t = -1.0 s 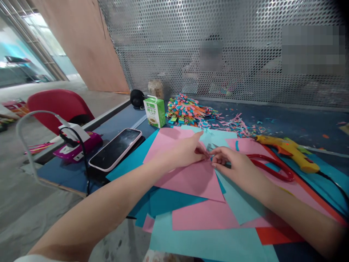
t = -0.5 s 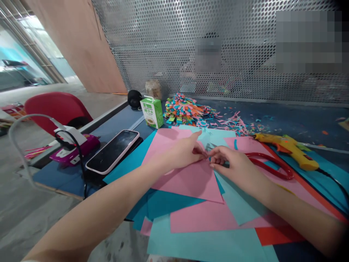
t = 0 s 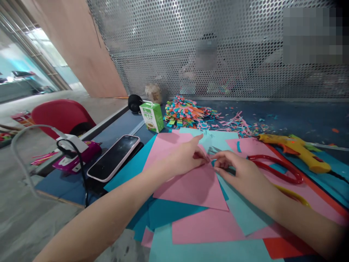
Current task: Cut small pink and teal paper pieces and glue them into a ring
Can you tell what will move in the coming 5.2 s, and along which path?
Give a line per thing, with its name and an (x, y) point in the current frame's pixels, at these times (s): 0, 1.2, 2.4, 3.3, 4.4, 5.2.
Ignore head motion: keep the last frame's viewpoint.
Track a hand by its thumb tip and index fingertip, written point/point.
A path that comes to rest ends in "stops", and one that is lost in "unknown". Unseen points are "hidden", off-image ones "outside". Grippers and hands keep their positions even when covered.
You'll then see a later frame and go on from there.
right hand: (218, 165)/(212, 160) (222, 173)/(209, 173) (223, 179)/(211, 181) (225, 183)/(212, 181) (221, 173)/(209, 169) (225, 165)/(213, 162)

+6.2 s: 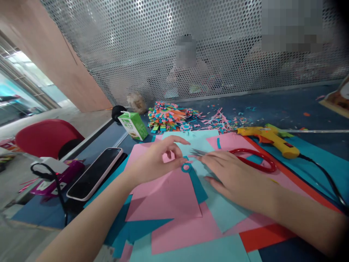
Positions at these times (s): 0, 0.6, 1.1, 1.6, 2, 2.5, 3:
small pink paper strip: (184, 158) (184, 161) (183, 164) (186, 161) (189, 159) (192, 164) (196, 169)
left hand: (185, 160)/(187, 147) (182, 163)/(195, 149) (180, 159)/(187, 141) (181, 164)/(193, 155) (185, 160)/(188, 144) (182, 165)/(194, 152) (191, 172)/(202, 152)
right hand: (209, 171)/(196, 160) (209, 175)/(198, 164) (205, 181)/(195, 174) (203, 188)/(193, 184) (207, 170)/(199, 162) (208, 172)/(198, 168) (207, 173)/(203, 166)

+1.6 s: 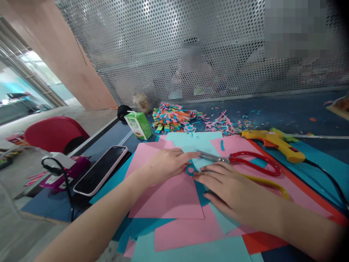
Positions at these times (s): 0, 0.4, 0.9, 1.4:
small pink paper strip: (190, 162) (192, 160) (196, 164) (199, 169)
left hand: (184, 165)/(196, 156) (189, 161)/(192, 145) (185, 166)/(197, 153) (195, 173)/(206, 153)
right hand: (206, 189)/(195, 184) (211, 171)/(202, 163) (211, 173)/(201, 169) (210, 174)/(206, 167)

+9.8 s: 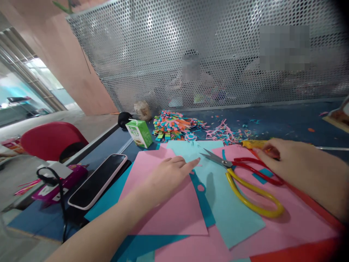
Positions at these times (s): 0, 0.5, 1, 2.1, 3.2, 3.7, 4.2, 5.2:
yellow hot glue gun: (268, 147) (271, 135) (274, 125) (238, 142) (286, 124) (278, 136) (271, 145) (274, 151)
left hand: (179, 173)/(198, 161) (187, 167)/(196, 164) (196, 165)/(195, 164) (195, 169)/(194, 162) (202, 171)/(196, 166) stops

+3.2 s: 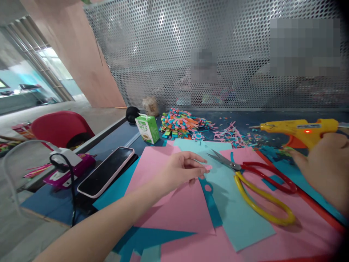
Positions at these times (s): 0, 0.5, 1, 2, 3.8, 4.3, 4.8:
yellow hot glue gun: (303, 131) (291, 142) (282, 152) (288, 157) stops
small teal paper ring: (208, 188) (208, 188) (208, 188) hidden (241, 185) (240, 182) (233, 184)
small pink paper strip: (208, 168) (209, 168) (208, 167) (207, 168) (209, 175) (216, 180) (217, 180)
left hand: (213, 171)/(205, 165) (212, 172)/(206, 165) (212, 171)/(206, 166) (211, 171)/(206, 165) (213, 179)/(210, 174) (216, 184)/(214, 179) (216, 183)/(214, 175)

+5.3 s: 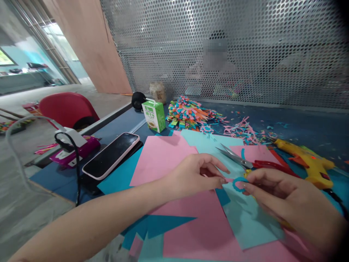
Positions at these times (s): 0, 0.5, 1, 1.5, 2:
small teal paper ring: (240, 184) (246, 179) (240, 184) (241, 185) hidden
right hand: (238, 184)/(240, 186) (244, 182)/(248, 180) (239, 184)/(243, 187) (238, 186)/(245, 189) unknown

